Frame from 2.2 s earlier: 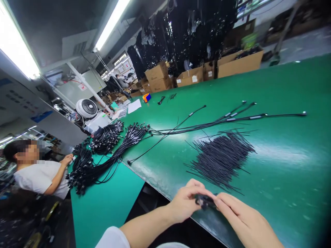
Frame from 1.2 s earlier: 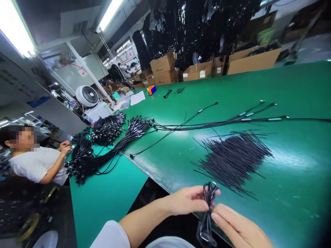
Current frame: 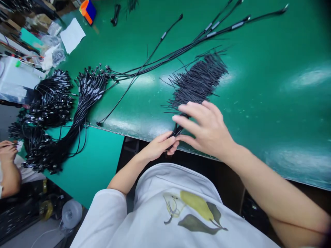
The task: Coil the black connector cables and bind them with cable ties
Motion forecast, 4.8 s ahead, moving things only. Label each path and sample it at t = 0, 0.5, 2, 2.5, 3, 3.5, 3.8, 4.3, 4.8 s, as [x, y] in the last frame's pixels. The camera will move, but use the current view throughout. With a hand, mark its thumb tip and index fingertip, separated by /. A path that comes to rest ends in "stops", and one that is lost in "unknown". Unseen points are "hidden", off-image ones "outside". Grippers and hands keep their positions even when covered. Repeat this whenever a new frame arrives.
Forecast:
coiled black connector cable: [175, 134] [185, 130] outside hidden hidden hidden hidden hidden hidden
black connector cable with grey label: [140, 72] [140, 72] [140, 72] [140, 72] [134, 84] [116, 90] [143, 148] [171, 136] [136, 117]
left hand: [178, 138]/[179, 141] [177, 136]/[177, 124] [164, 130]/[169, 126] [114, 117]/[106, 107] [118, 126]/[121, 129] [88, 143]/[90, 144] [131, 143]/[138, 137] [143, 147]/[152, 152] [118, 128]/[120, 127]
right hand: [177, 134]/[177, 119] [190, 135]/[194, 131] outside unknown

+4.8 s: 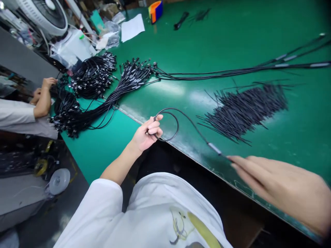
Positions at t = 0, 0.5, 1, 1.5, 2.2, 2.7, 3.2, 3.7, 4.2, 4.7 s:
black connector cable with grey label: [173, 116] [191, 142] [204, 145] [207, 157] [210, 165] [211, 168] [215, 166] [204, 170] [204, 149] [208, 150]
left hand: [154, 118]/[160, 117] [196, 143]/[193, 149] [205, 145]/[200, 153] [209, 158]/[204, 162] [221, 169]/[216, 170] [225, 161]/[223, 175] [233, 167]/[220, 173] [219, 163]/[209, 174] [209, 155]/[201, 161] [219, 150]/[214, 152]
right hand: [232, 172]/[225, 167] [208, 166]/[205, 170] [233, 142]/[223, 153] [229, 151]/[216, 146] [228, 140]/[223, 142] [245, 140]/[238, 151] [239, 141]/[237, 150] [221, 169]/[215, 163] [251, 146]/[253, 145] [258, 153]/[261, 156]

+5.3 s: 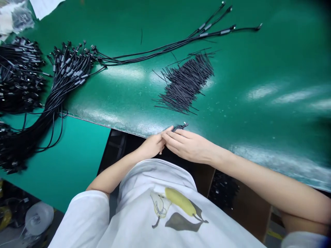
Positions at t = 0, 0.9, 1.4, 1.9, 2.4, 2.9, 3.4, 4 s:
black connector cable with grey label: [172, 133] [170, 130] [187, 124] [187, 131] [178, 129] [177, 135] [182, 134] [183, 131]
left hand: [170, 138]/[173, 127] [171, 130]/[175, 128] [181, 141]/[177, 141] [192, 146]/[187, 143] [185, 130]/[181, 117] [188, 137]/[188, 125] [180, 128]/[178, 129] [185, 129]/[185, 126]
right hand: [171, 144]/[168, 142] [171, 132]/[174, 137] [190, 127]/[191, 132] [191, 133]/[192, 139] [177, 138]/[175, 137] [186, 137]/[184, 137] [184, 139]/[186, 129] [193, 128]/[184, 121]

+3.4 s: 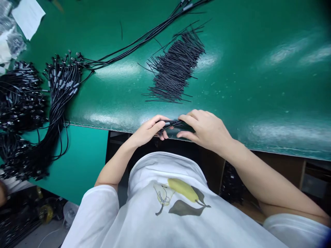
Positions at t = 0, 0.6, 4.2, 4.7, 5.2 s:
small bunch of black connector cables: [150, 34] [150, 34] [143, 10] [172, 15] [114, 46]
left hand: [167, 121]/[169, 121] [171, 122]/[175, 117] unknown
right hand: [177, 131]/[180, 119] [183, 118]/[174, 112] [133, 27]/[129, 26] outside [105, 71]/[104, 69]

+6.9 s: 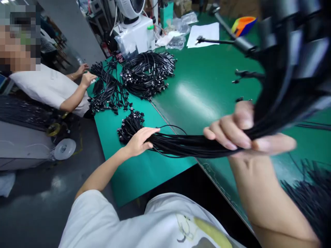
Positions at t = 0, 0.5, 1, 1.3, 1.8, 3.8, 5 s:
large bundle of black connector cables: [207, 146] hidden hidden outside outside outside outside
small tied black cable coil: [278, 45] [278, 45] [278, 45] [278, 45] [278, 45] [297, 79] hidden
left hand: [152, 145]/[159, 128] [229, 145]/[216, 150] [255, 138]/[303, 193] [271, 193]/[327, 227] outside [299, 83]/[314, 80] [330, 154]/outside

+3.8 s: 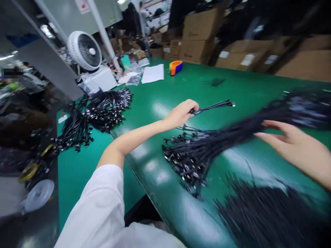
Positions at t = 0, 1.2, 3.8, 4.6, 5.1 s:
black connector cable with grey label: hidden hidden [199, 219] [203, 235] outside
left hand: [189, 115]/[195, 113] [213, 171]/[217, 168] [176, 218]/[186, 211] [186, 231]/[198, 236] outside

